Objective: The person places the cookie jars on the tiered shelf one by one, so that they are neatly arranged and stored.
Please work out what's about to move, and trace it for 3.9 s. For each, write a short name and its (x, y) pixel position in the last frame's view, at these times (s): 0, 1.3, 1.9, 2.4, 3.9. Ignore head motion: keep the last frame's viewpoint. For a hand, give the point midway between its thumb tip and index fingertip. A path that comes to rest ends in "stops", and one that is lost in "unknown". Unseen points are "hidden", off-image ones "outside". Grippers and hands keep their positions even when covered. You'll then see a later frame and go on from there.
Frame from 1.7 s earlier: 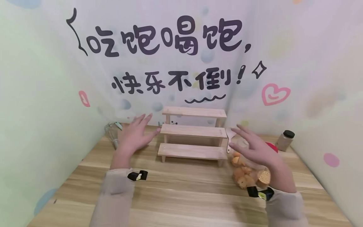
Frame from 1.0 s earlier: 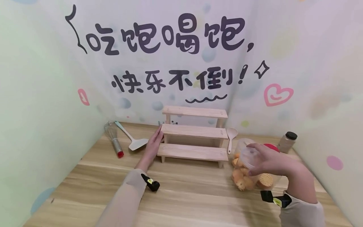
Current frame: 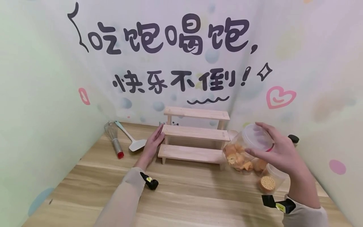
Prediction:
tall clear cookie jar: (246, 146) (202, 106) (194, 102) (189, 101) (188, 100)
right hand: (250, 137) (200, 105) (195, 109) (192, 112) (192, 108)

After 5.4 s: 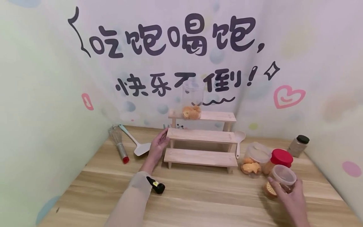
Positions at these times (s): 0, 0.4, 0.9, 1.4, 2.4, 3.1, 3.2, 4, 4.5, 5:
small clear jar of round biscuits: (279, 182) (268, 181) (261, 182) (258, 183) (230, 173) (238, 162) (240, 151) (235, 113) (226, 114) (227, 114)
right hand: (278, 176) (259, 178) (253, 183) (251, 184) (224, 177) (229, 163) (231, 151) (228, 114) (220, 117) (223, 115)

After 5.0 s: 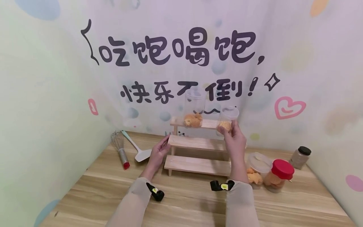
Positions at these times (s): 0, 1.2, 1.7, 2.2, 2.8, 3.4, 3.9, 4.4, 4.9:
small clear jar of round biscuits: (227, 121) (227, 119) (227, 118) (225, 117) (224, 115) stops
right hand: (224, 123) (228, 123) (228, 123) (227, 125) (225, 126) (225, 126) (225, 126) (226, 124) (243, 141)

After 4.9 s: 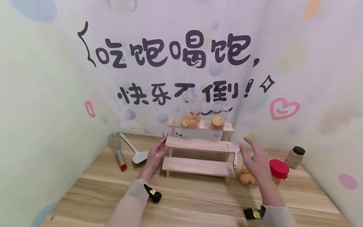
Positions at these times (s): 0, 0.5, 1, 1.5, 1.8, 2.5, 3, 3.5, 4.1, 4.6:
wide clear cookie jar: (248, 173) (245, 187) (245, 186) (241, 188) (239, 189) (201, 189) (179, 175) (179, 177) (183, 169) (192, 152)
right hand: (240, 142) (244, 181) (245, 183) (240, 185) (237, 187) (199, 186) (178, 174) (176, 175) (182, 171) (189, 151)

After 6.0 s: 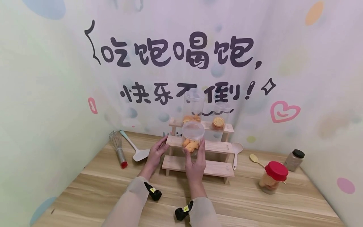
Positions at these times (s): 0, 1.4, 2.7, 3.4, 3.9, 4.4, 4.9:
red-lidded cookie jar: (273, 177) (273, 177) (273, 177) (273, 177) (273, 176) (271, 173) (264, 162)
right hand: (194, 145) (194, 144) (208, 145) (279, 173) (272, 174) (271, 172) (263, 159)

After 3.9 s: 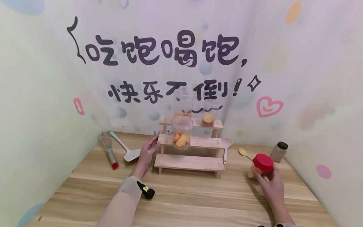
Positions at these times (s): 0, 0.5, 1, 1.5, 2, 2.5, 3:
red-lidded cookie jar: (260, 168) (259, 166) (252, 155) (246, 148) (230, 135) (216, 135) (212, 133)
right hand: (259, 166) (259, 164) (251, 153) (244, 145) (230, 134) (216, 136) (212, 137)

